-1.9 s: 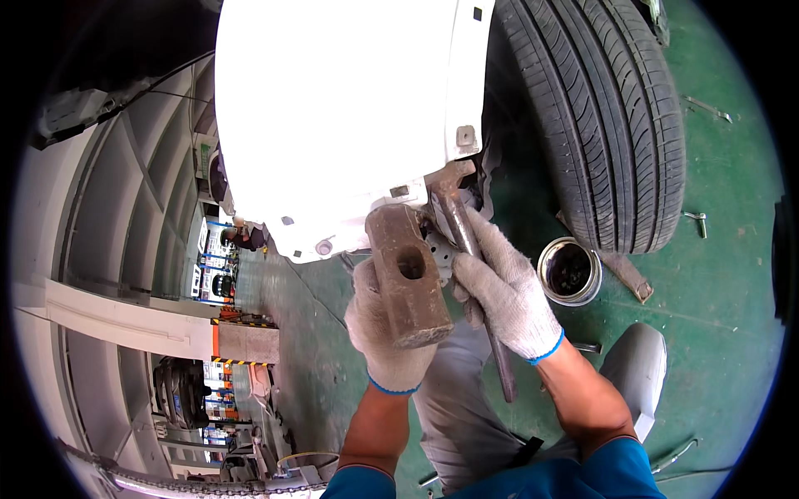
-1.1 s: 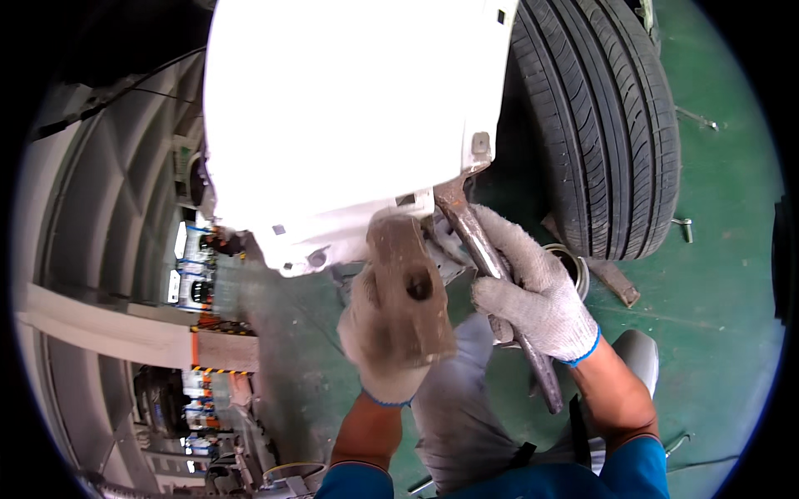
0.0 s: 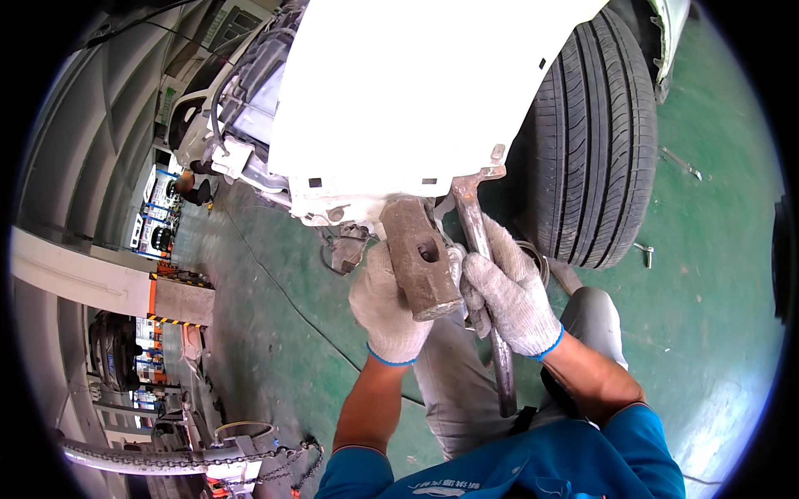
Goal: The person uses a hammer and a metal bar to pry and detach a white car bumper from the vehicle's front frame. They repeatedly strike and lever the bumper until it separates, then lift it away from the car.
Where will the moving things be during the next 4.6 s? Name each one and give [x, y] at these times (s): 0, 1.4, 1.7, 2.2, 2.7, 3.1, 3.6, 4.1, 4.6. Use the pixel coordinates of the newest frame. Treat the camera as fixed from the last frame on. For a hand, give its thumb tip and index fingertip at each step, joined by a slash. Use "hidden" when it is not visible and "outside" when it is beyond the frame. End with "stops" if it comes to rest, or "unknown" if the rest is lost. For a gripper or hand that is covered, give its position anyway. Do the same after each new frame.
small sledgehammer with steel pipe handle: [419, 258] [405, 279] [407, 278] [405, 281] [404, 284] [394, 290] [402, 289] stops
chisel-tipped body hammer with steel handle: [482, 259] [451, 243] [461, 240] [467, 246] [477, 234] [476, 236] [503, 222] [462, 255] [468, 253]
left hand: [434, 259]/[405, 240] [436, 268]/[406, 264] [436, 263]/[406, 263] [433, 266]/[404, 263] [430, 265]/[404, 264] [411, 275]/[383, 261] [420, 263]/[393, 261] [424, 260]/[398, 255] [424, 260]/[396, 253]
right hand: [472, 257]/[463, 221] [454, 249]/[438, 245] [459, 244]/[445, 252] [468, 249]/[454, 257] [474, 240]/[465, 251] [469, 242]/[460, 249] [478, 236]/[469, 248] [460, 262]/[458, 270] [458, 268]/[457, 276]

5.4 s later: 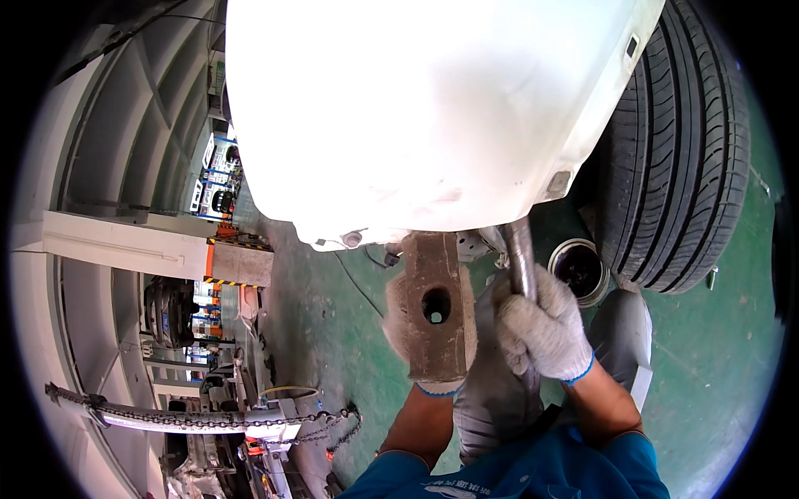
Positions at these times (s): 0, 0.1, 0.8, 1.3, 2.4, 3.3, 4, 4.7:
small sledgehammer with steel pipe handle: [434, 307] [432, 307] [434, 310] [435, 305] [453, 305] [506, 338] [561, 296] [583, 275]
chisel-tipped body hammer with steel handle: [523, 274] [510, 280] [534, 267] [574, 247] [567, 253] [614, 277] [701, 295] [707, 311]
left hand: [447, 294]/[415, 268] [448, 290]/[417, 266] [458, 276]/[425, 272] [454, 277]/[425, 272] [474, 272]/[440, 262] [523, 327]/[494, 288] [582, 259]/[579, 263] [590, 190]/[593, 193]
right hand: [504, 302]/[503, 305] [495, 308]/[493, 312] [516, 294]/[514, 295] [551, 255]/[550, 268] [550, 277]/[541, 287] [598, 296]/[591, 295] [661, 334]/[666, 303] [659, 353]/[671, 314]

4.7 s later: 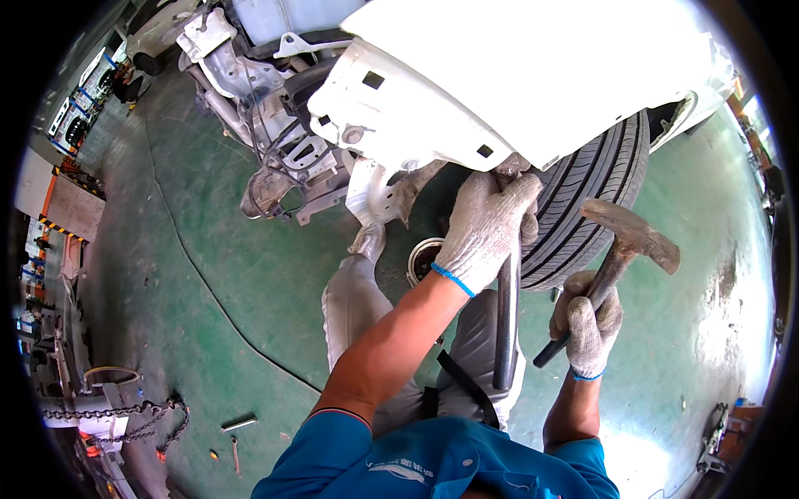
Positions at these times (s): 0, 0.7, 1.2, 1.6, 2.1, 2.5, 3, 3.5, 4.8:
small sledgehammer with steel pipe handle: [509, 243] [518, 295] [518, 281] [512, 294] [522, 288] [514, 293] [515, 288] [517, 292] [504, 292]
chisel-tipped body hammer with steel handle: [608, 274] [548, 265] [543, 256] [540, 242] [534, 224] [529, 237] [533, 219] [524, 270] [520, 236]
left hand: [536, 181]/[531, 186] [536, 188]/[535, 194] [523, 223]/[547, 220] [555, 284]/[549, 241] [551, 267]/[535, 226] [547, 276]/[525, 222] [547, 282]/[529, 222] [556, 278]/[544, 224] [539, 281]/[522, 215]
right hand: [577, 300]/[573, 282] [536, 290]/[554, 251] [544, 284]/[568, 237] [551, 274]/[573, 221] [548, 250]/[569, 218] [543, 263]/[568, 223] [543, 254]/[564, 215] [541, 277]/[564, 238] [536, 264]/[559, 224]

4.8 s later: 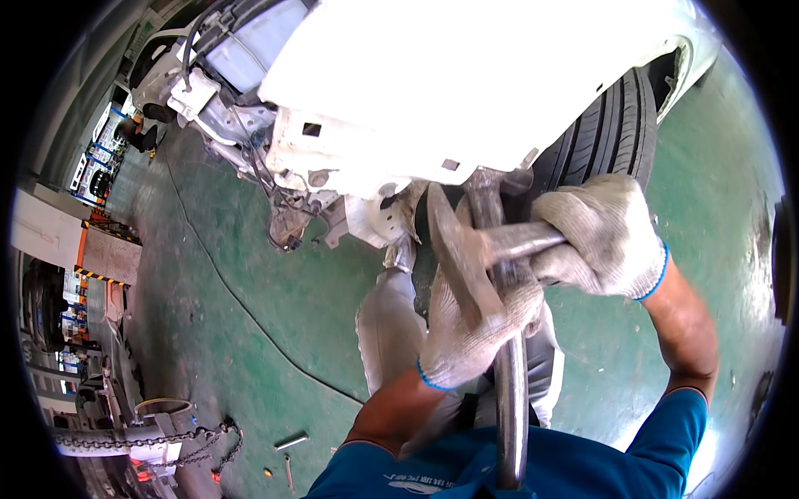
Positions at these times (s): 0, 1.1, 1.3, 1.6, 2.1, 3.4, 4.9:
small sledgehammer with steel pipe handle: [507, 302] [504, 303] [507, 302] [510, 302] [509, 305] [521, 298] [501, 326]
chisel-tipped body hammer with steel handle: [516, 242] [514, 230] [516, 217] [525, 220] [528, 235] stops
left hand: [539, 289]/[522, 217] [534, 289]/[524, 229] [538, 292]/[526, 227] [546, 294]/[522, 216] [544, 288]/[520, 224] [546, 286]/[536, 222] [523, 299]/[511, 268]
right hand: [534, 271]/[559, 222] [531, 262]/[557, 224] [532, 257]/[559, 220] [538, 262]/[570, 227] [543, 255]/[571, 221] [538, 259]/[566, 217] [540, 267]/[566, 225]

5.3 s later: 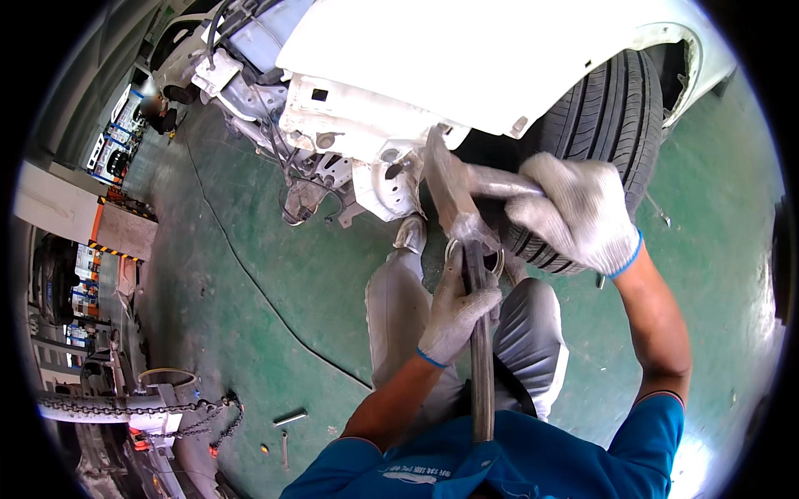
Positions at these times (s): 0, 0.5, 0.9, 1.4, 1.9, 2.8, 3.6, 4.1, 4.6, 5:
small sledgehammer with steel pipe handle: [478, 306] [477, 326] [481, 321] [698, 416] [595, 403] [573, 390] [546, 369] stops
chisel-tipped body hammer with steel handle: [499, 185] [505, 187] [506, 349] [623, 387] [544, 391] [523, 382] hidden hidden [545, 333] [502, 309]
left hand: [495, 292]/[484, 252] [484, 305]/[477, 280] [493, 313]/[472, 284] [359, 193]/[313, 148] outside/[307, 6] outside/[305, 1] [303, 53]/[336, 33] [239, 56]/[329, 31] [252, 76]/[318, 47] [300, 120]/[311, 80]
right hand: [510, 225]/[536, 196] [511, 227]/[534, 200] [507, 384]/[512, 349] [586, 418]/[595, 398] [530, 401]/[540, 400] [520, 394]/[532, 392] [549, 388]/[555, 389] [564, 379]/[566, 387] [542, 352]/[542, 347] [499, 340]/[502, 327]

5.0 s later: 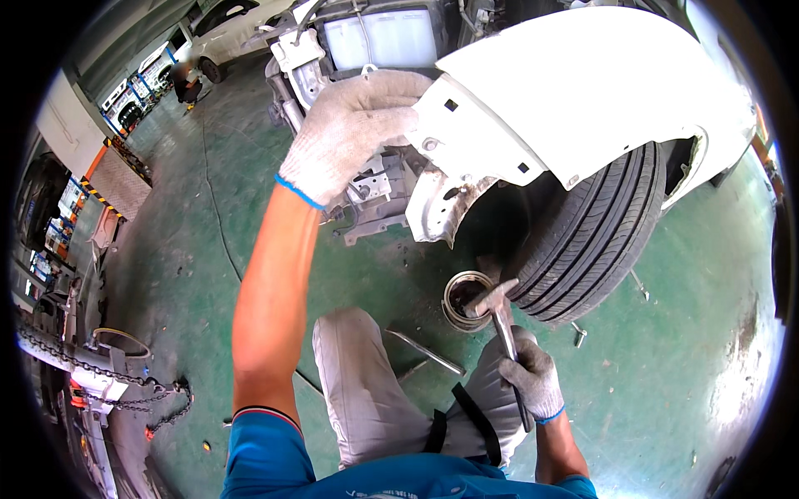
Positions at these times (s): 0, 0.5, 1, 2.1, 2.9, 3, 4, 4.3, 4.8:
chisel-tipped body hammer with steel handle: [507, 339] [454, 352] [445, 366] [417, 342] [426, 337] [462, 343] [535, 260] [547, 291] [514, 250]
left hand: [421, 117]/[431, 90] [418, 120]/[426, 101] [437, 113]/[447, 96] [456, 125]/[475, 110] [475, 129]/[496, 102] [476, 121]/[495, 98] [470, 126]/[502, 94] stops
right hand: [501, 366]/[503, 356] [453, 370]/[456, 361] [434, 361]/[436, 365] [409, 360]/[417, 361] [398, 361]/[401, 362] [440, 340]/[444, 337] [516, 248]/[512, 248] [537, 272]/[529, 267] [507, 242]/[504, 246]

